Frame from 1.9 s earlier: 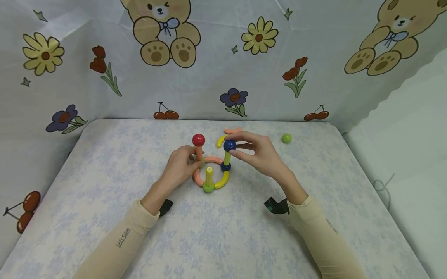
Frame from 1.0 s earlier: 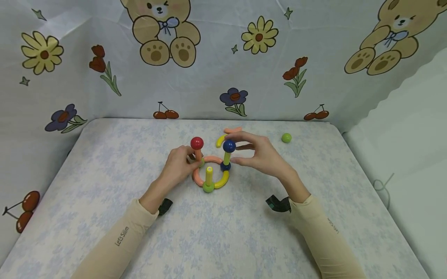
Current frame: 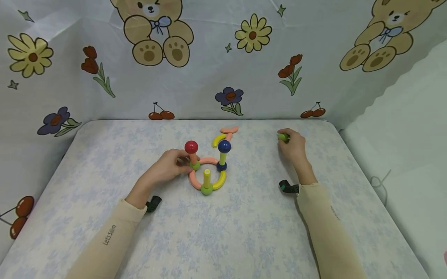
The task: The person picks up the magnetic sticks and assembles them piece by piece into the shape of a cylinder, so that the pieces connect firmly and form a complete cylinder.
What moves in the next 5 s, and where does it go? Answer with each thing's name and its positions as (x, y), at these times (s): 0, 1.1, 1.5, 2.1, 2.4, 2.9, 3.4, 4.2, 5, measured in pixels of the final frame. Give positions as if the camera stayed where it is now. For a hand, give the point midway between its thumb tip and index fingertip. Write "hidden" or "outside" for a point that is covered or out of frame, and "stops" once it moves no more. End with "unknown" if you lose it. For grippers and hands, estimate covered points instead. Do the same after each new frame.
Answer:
blue magnetic ball: (224, 146) (223, 142) (219, 135) (219, 135) (219, 135) (219, 135) (223, 137) stops
green magnetic ball: (284, 136) (262, 127) (244, 133) (209, 158) (209, 158) (212, 158) (216, 160) stops
pink curved magnetic stick: (229, 136) (229, 136) (229, 136) (229, 136) (229, 136) (229, 136) (228, 143) (229, 145) (234, 146)
right hand: (283, 136) (263, 124) (244, 133) (210, 161) (209, 160) (235, 135) (227, 150) (234, 157) (237, 146)

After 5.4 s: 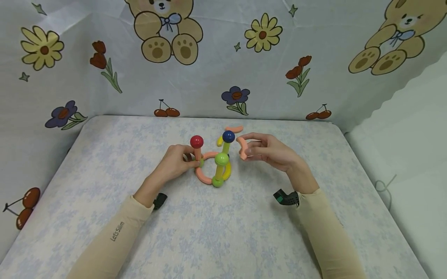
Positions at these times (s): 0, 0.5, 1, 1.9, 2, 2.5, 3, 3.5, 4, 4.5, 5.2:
magnetic ring frame with upright sticks: (213, 166) (213, 166) (212, 166) (210, 165) (210, 163) (207, 159) (209, 158) (209, 158) (203, 158) (199, 160) (199, 163)
blue magnetic ball: (228, 136) (228, 136) (225, 133) (220, 132) (217, 129) (206, 125) (200, 124) (199, 124) (191, 128) (185, 131) (184, 135)
green magnetic ball: (221, 159) (222, 159) (221, 160) (221, 159) (223, 157) (225, 145) (227, 139) (227, 139) (221, 138) (216, 138) (216, 138)
pink curved magnetic stick: (243, 147) (238, 149) (232, 147) (229, 144) (229, 141) (220, 129) (216, 126) (216, 126) (208, 126) (201, 128) (200, 130)
left hand: (204, 162) (204, 162) (204, 162) (199, 165) (198, 166) (198, 170) (201, 172) (199, 171) (192, 149) (191, 151) (191, 155)
right hand: (247, 144) (242, 146) (237, 146) (218, 178) (220, 178) (222, 168) (224, 162) (224, 162) (218, 161) (222, 149) (228, 147)

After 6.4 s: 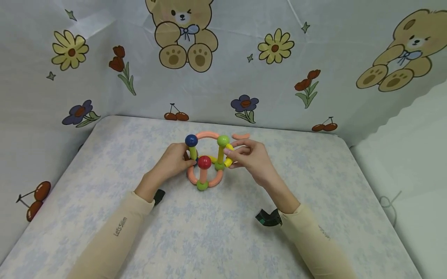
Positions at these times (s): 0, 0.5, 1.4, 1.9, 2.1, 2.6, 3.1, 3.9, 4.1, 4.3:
magnetic ring frame with upright sticks: (206, 167) (205, 167) (205, 162) (209, 156) stops
blue magnetic ball: (191, 140) (190, 140) (188, 138) (191, 142) (194, 143) (195, 144) (195, 144) (194, 147) (198, 148) (200, 149)
green magnetic ball: (223, 141) (222, 139) (220, 135) (212, 124) (211, 124) (212, 124) (212, 124) (207, 125) stops
pink curved magnetic stick: (207, 134) (206, 134) (203, 131) (196, 128) (197, 128) (198, 129) (198, 130) (194, 131) stops
yellow curved magnetic stick: (230, 155) (222, 155) (223, 149) (224, 131) (225, 130) (227, 130) (226, 130) (223, 129) stops
pink curved magnetic stick: (241, 136) (241, 136) (241, 136) (241, 136) (241, 136) (241, 136) (241, 136) (238, 146) (239, 153) (240, 154)
right hand: (230, 148) (223, 153) (208, 182) (221, 167) (223, 167) (224, 167) (238, 154) (240, 146) (241, 151) (241, 152)

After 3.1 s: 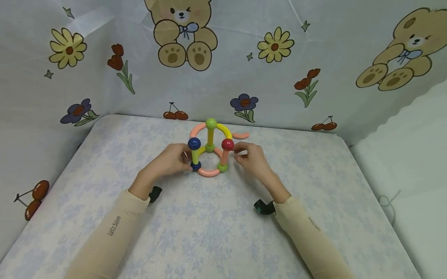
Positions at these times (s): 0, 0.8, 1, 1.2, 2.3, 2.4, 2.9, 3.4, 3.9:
blue magnetic ball: (194, 143) (193, 146) (197, 147) (199, 148) (215, 152) (215, 152) (216, 152) (217, 152) (223, 148)
green magnetic ball: (211, 123) (207, 124) (206, 124) (204, 124) (200, 129) stops
pink curved magnetic stick: (197, 129) (193, 130) (194, 131) (194, 134) (199, 143) (200, 143) (200, 144) (200, 145) (205, 144)
yellow curved magnetic stick: (225, 129) (222, 129) (221, 127) (220, 126) (215, 123) (215, 124) (215, 124) (215, 124) (212, 121)
pink curved magnetic stick: (240, 136) (238, 145) (239, 153) (239, 153) (242, 146) (240, 146) (232, 143) (231, 144) (234, 138)
left hand: (195, 163) (196, 161) (198, 162) (200, 163) (208, 171) stops
right hand: (237, 153) (240, 145) (240, 150) (240, 151) (243, 147) (241, 146) (231, 143) (222, 164) (219, 168)

